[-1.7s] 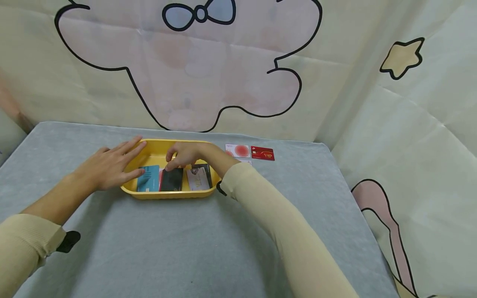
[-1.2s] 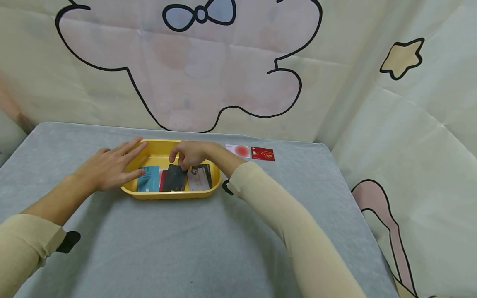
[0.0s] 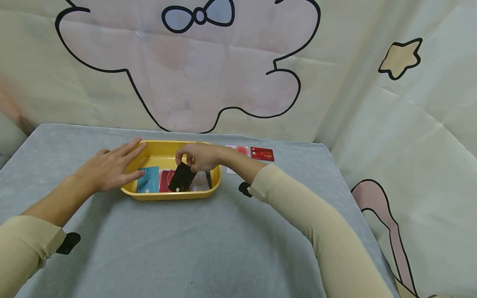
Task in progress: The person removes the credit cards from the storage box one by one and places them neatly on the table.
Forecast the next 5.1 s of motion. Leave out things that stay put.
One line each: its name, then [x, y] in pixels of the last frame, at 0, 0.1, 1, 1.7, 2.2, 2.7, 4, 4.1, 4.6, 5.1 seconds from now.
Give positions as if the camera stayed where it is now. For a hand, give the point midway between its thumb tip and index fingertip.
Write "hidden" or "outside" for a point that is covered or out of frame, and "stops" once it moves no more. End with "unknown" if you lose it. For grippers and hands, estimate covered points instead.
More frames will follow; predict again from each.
plain black card: [182, 177] [183, 177] [211, 159] [243, 158] [257, 161] [269, 164] [270, 170] stops
right hand: [188, 167] [189, 166] [225, 151] [258, 152] [273, 157] [282, 162] [282, 167] [282, 166] [281, 162] [256, 140]

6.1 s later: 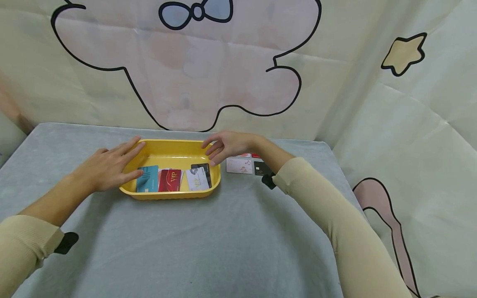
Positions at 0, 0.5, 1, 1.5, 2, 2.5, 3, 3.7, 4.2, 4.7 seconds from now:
right hand: [208, 156] [197, 160] [191, 165] [189, 167] [189, 169] [189, 171] [188, 172] [190, 180] [190, 185] [190, 189]

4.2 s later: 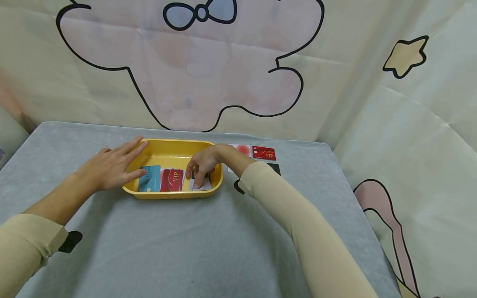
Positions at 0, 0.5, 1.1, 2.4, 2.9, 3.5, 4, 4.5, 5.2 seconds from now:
white card with gold lettering: [200, 182] [199, 184] [199, 188] [216, 177] [228, 176] [242, 181] stops
right hand: [193, 185] [193, 189] [194, 184] [224, 166] [241, 167] [255, 174] [255, 178] stops

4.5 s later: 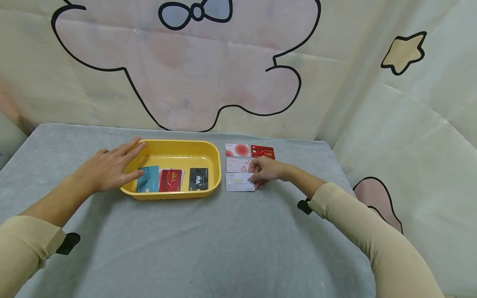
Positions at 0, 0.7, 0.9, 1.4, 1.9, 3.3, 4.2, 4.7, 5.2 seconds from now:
right hand: [253, 179] [254, 180] [254, 178] [239, 158] [209, 156] [198, 165] [194, 167] [191, 174] [192, 178]

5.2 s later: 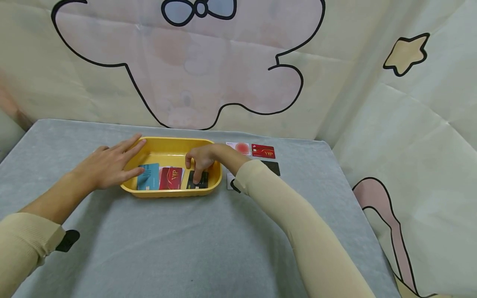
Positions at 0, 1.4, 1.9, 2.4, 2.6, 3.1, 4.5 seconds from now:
black VIP card: [198, 180] [198, 185] [199, 184] [200, 182] [201, 181] [207, 178] [244, 177]
right hand: [193, 177] [192, 183] [192, 185] [195, 183] [198, 177] [209, 166] [258, 169]

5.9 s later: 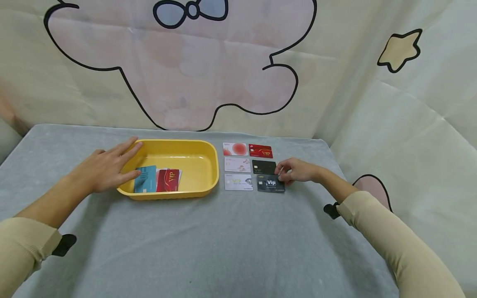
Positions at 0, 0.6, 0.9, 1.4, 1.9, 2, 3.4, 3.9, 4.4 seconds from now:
right hand: [282, 178] [278, 174] [279, 172] [268, 156] [231, 154] [220, 155] [185, 160] [175, 163] [164, 168]

